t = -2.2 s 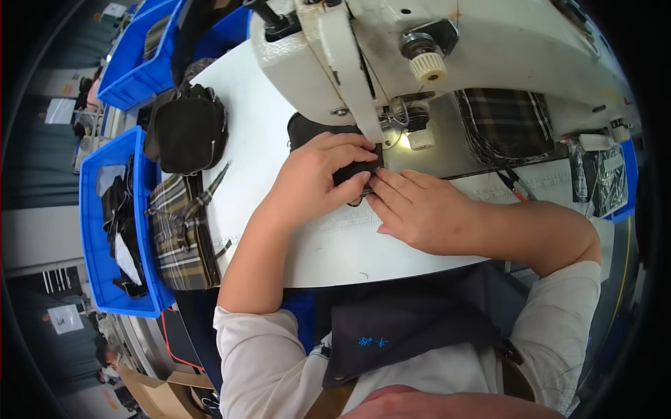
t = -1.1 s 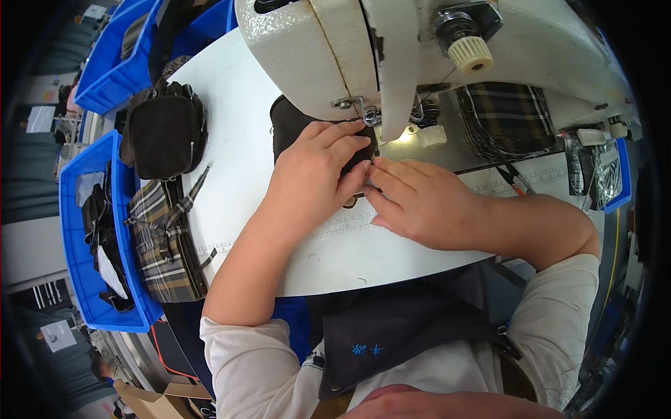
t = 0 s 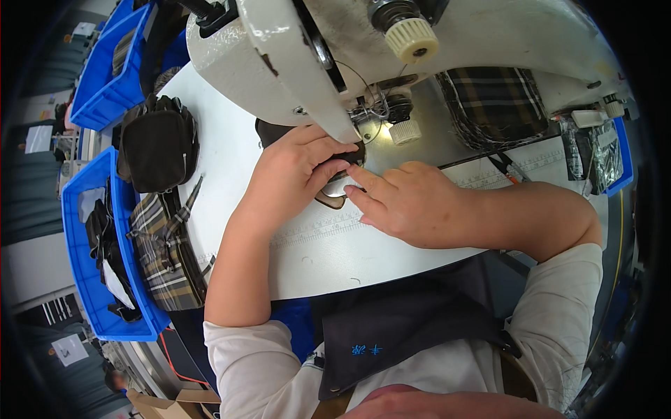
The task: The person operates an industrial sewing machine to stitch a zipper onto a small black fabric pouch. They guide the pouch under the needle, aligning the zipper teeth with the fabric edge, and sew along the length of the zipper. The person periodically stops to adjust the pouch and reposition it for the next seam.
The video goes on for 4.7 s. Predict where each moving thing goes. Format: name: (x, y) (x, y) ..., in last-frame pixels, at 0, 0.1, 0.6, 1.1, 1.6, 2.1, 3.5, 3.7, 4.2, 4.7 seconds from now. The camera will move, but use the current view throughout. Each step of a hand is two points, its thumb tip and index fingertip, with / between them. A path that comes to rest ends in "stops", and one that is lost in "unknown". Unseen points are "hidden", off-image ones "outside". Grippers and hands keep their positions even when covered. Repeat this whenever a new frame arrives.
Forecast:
small black zippered pouch: (310, 138) (310, 138) (303, 128) (302, 116) (304, 106) (303, 107) (304, 111) (302, 112) (305, 133) (304, 131)
left hand: (343, 164)/(351, 145) (343, 164)/(351, 146) (336, 145)/(343, 129) (337, 131)/(340, 122) (333, 145)/(345, 115) (340, 134)/(342, 118) (341, 139)/(351, 121) (342, 140)/(347, 126) (326, 144)/(331, 133) (328, 137)/(332, 129)
right hand: (372, 210)/(358, 188) (373, 217)/(358, 190) (369, 212)/(353, 179) (370, 143)/(374, 131) (367, 125)/(368, 115) (364, 131)/(370, 120) (365, 140)/(366, 139) (365, 145)/(364, 143) (372, 194)/(365, 173) (370, 189)/(358, 164)

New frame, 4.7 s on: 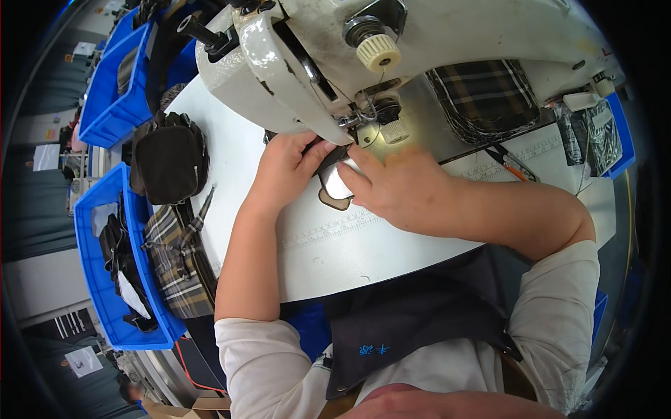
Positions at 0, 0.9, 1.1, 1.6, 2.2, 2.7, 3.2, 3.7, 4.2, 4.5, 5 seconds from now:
small black zippered pouch: (307, 139) (306, 144) (306, 143) (304, 143) (301, 143) (299, 145) (303, 158) stops
left hand: (330, 144)/(334, 136) (337, 148)/(334, 135) (338, 147)/(337, 135) (330, 145)/(332, 134) (330, 144)/(337, 131) (333, 141)/(336, 131) (333, 178)/(329, 137) (327, 180)/(341, 150) (329, 179)/(342, 154) (328, 172)/(337, 151) (331, 160)/(346, 141)
right hand: (374, 191)/(360, 167) (361, 209)/(357, 175) (360, 209)/(360, 174) (358, 209)/(357, 165) (358, 210)/(356, 170) (356, 207)/(359, 168) (375, 187)/(370, 174) (379, 196)/(362, 178) (372, 202)/(366, 185) stops

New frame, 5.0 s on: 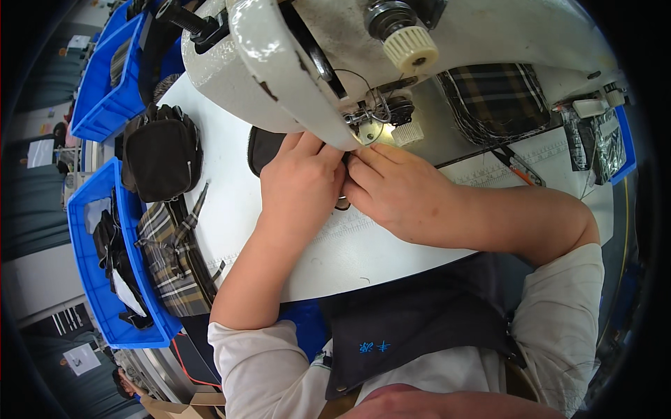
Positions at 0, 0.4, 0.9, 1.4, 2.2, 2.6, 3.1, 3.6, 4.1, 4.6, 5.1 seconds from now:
small black zippered pouch: (299, 157) (302, 161) (303, 164) (302, 158) (310, 167) (308, 164) (310, 165) (309, 167) (308, 156) (306, 149) (306, 148)
left hand: (331, 156)/(346, 136) (336, 162)/(350, 136) (342, 186)/(345, 149) (337, 170)/(345, 148) (356, 173)/(358, 144) (355, 172)/(352, 142) (343, 186)/(354, 144) (340, 191)/(360, 154) (340, 184)/(360, 139) (341, 164)/(351, 138) (341, 157)/(352, 139)
right hand: (370, 202)/(364, 185) (378, 197)/(371, 184) (387, 195)/(372, 178) (377, 201)/(368, 189) (405, 208)/(386, 193) (398, 200)/(381, 182) (390, 212)/(383, 204) (396, 215)/(393, 207) (393, 205)/(388, 195) (391, 196)/(380, 181) (389, 200)/(375, 182)

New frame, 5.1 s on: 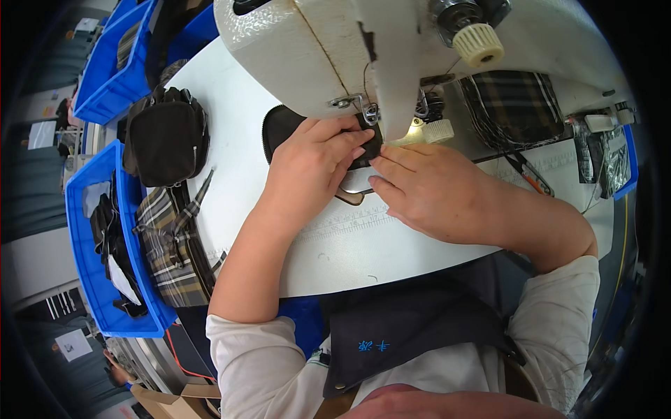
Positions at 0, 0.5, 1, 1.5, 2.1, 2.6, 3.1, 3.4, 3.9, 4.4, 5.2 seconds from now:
small black zippered pouch: (320, 139) (317, 130) (318, 120) (320, 119) (321, 110) (324, 114) (320, 115) (320, 123) (316, 133) (319, 133) (313, 127)
left hand: (355, 151)/(368, 133) (355, 149)/(349, 131) (361, 136)/(347, 120) (361, 130)/(366, 112) (372, 126)/(365, 112) (372, 124)/(375, 111) (360, 131)/(364, 118) (350, 133)/(358, 121) (350, 143)/(356, 126) (354, 142)/(366, 128) (349, 130)/(353, 119)
right hand: (402, 198)/(388, 179) (395, 189)/(384, 169) (389, 135)/(394, 132) (387, 127)/(393, 127) (389, 122)/(386, 111) (388, 119)/(394, 119) (391, 137)/(391, 133) (388, 181)/(382, 165) (390, 186)/(377, 163) (385, 195)/(381, 172) (384, 185)/(384, 162)

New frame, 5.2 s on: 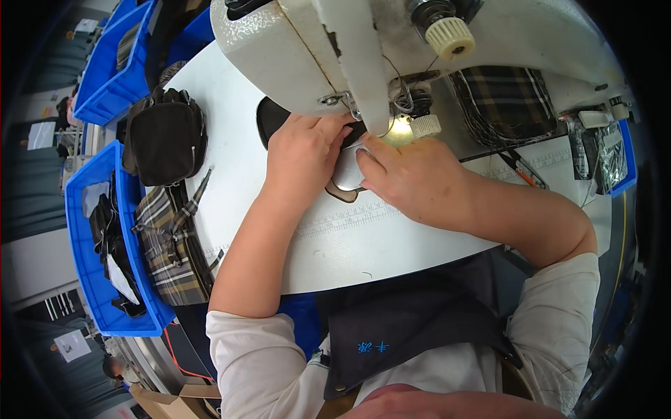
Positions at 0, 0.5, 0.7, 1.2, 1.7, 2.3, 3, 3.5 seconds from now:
small black zippered pouch: (308, 127) (308, 132) (308, 134) (306, 131) (306, 129) (303, 128) (312, 152) (310, 153)
left hand: (344, 129)/(348, 119) (344, 134)/(348, 121) (346, 133)/(354, 122) (345, 131)/(350, 121) (345, 128)/(350, 118) (346, 125)/(348, 116) (345, 176)/(355, 139) (340, 175)/(358, 139)
right hand: (379, 184)/(379, 161) (375, 191)/(364, 158) (381, 184)/(372, 164) (372, 191)/(369, 164) (372, 185)/(372, 160) (373, 184)/(368, 156) (386, 187)/(381, 173) (384, 185)/(382, 173)

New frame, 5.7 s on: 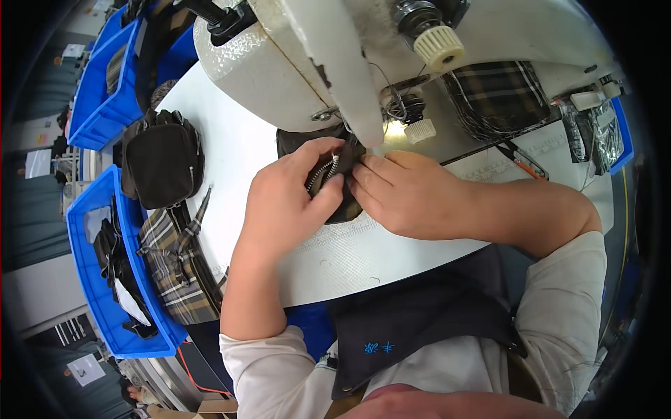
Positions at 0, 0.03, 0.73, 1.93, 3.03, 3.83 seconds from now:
small black zippered pouch: (322, 173) (322, 173) (328, 176) (325, 162) (322, 152) (326, 151)
left hand: (327, 180)/(333, 145) (329, 179)/(334, 143) (348, 197)/(367, 160) (342, 185)/(354, 152) (328, 163)/(334, 159) (336, 171)/(360, 146)
right hand: (378, 201)/(374, 190) (378, 202)/(375, 190) (401, 210)/(389, 187) (405, 197)/(386, 172) (397, 178)/(380, 163) (397, 186)/(390, 176)

